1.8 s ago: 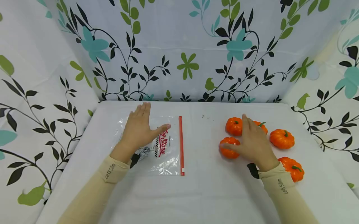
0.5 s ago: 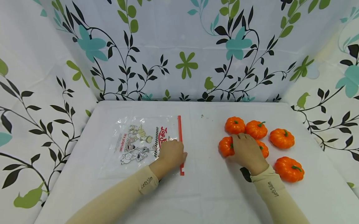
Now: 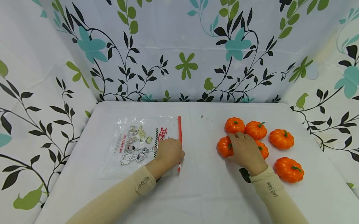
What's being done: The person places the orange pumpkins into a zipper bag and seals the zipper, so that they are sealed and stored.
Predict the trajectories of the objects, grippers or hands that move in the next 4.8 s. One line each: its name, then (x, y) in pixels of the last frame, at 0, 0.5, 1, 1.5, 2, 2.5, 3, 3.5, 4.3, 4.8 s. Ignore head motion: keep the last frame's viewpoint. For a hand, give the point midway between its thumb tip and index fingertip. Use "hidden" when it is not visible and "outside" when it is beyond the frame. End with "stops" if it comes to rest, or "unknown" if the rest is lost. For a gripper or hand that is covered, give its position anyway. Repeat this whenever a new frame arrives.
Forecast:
clear printed zipper bag with red seal: (145, 146) (147, 142) (150, 136) (153, 134) (151, 133) (150, 132) (150, 132) (150, 131) (151, 134) (151, 135)
small orange pumpkin: (227, 147) (217, 142) (206, 133) (195, 128) (189, 134) (187, 139) (183, 141) hidden hidden hidden
left hand: (175, 152) (173, 147) (175, 144) (177, 140) (174, 139) (176, 138) (176, 137) (179, 138) (179, 140) (177, 142)
right hand: (225, 146) (213, 142) (203, 134) (193, 128) (187, 133) (184, 139) (179, 142) (177, 144) (177, 148) (179, 142)

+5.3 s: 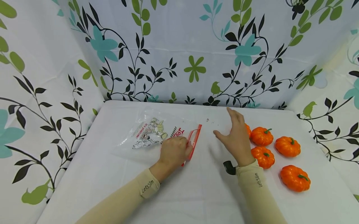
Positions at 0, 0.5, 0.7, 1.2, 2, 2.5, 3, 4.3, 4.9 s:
small orange pumpkin: (245, 130) (245, 130) (245, 130) (245, 130) (237, 130) (223, 128) (204, 135) (192, 137) (187, 133)
right hand: (217, 120) (240, 117) (242, 120) (240, 127) (236, 131) (223, 129) (204, 136) (192, 138) (190, 135)

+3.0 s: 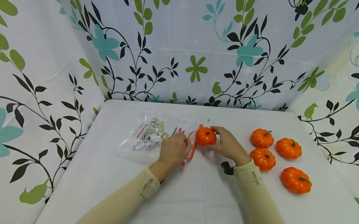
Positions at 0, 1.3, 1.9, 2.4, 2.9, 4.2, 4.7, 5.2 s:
small orange pumpkin: (206, 136) (193, 138) (188, 133) (183, 132) stops
right hand: (205, 136) (193, 139) (191, 135) (189, 136) (191, 136) (243, 130) (256, 143) (259, 157)

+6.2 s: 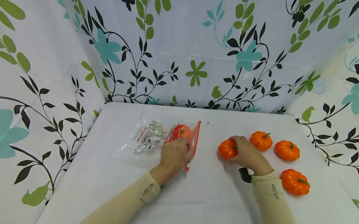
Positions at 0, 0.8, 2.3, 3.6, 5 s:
small orange pumpkin: (229, 150) (200, 146) (191, 150) hidden hidden
right hand: (225, 149) (197, 145) (194, 147) (216, 128) (260, 138)

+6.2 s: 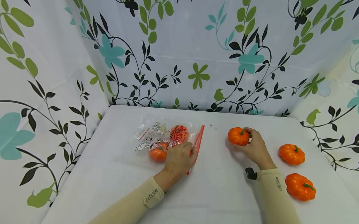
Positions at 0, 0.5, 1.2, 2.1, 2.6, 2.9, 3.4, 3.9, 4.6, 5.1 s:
small orange pumpkin: (238, 137) (213, 141) (201, 143) (194, 140) (192, 139) (188, 137) (187, 137) (184, 135) stops
right hand: (237, 136) (212, 141) (199, 144) (197, 141) (195, 140) (195, 139) (196, 142) (193, 143) (217, 141) (251, 145)

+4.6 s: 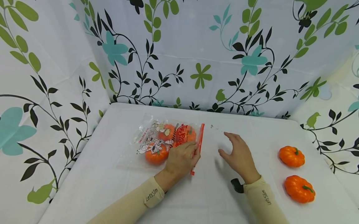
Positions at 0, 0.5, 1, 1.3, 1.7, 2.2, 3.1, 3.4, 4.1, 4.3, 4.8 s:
small orange pumpkin: (300, 189) (300, 189) (300, 189) (300, 189) (300, 189) (298, 187) (290, 177) (278, 170) (251, 164) (242, 162) (224, 157)
right hand: (219, 141) (252, 146) (281, 154) (290, 164) (293, 178) (295, 188) (281, 175) (272, 167) (245, 163) (237, 160) (222, 156)

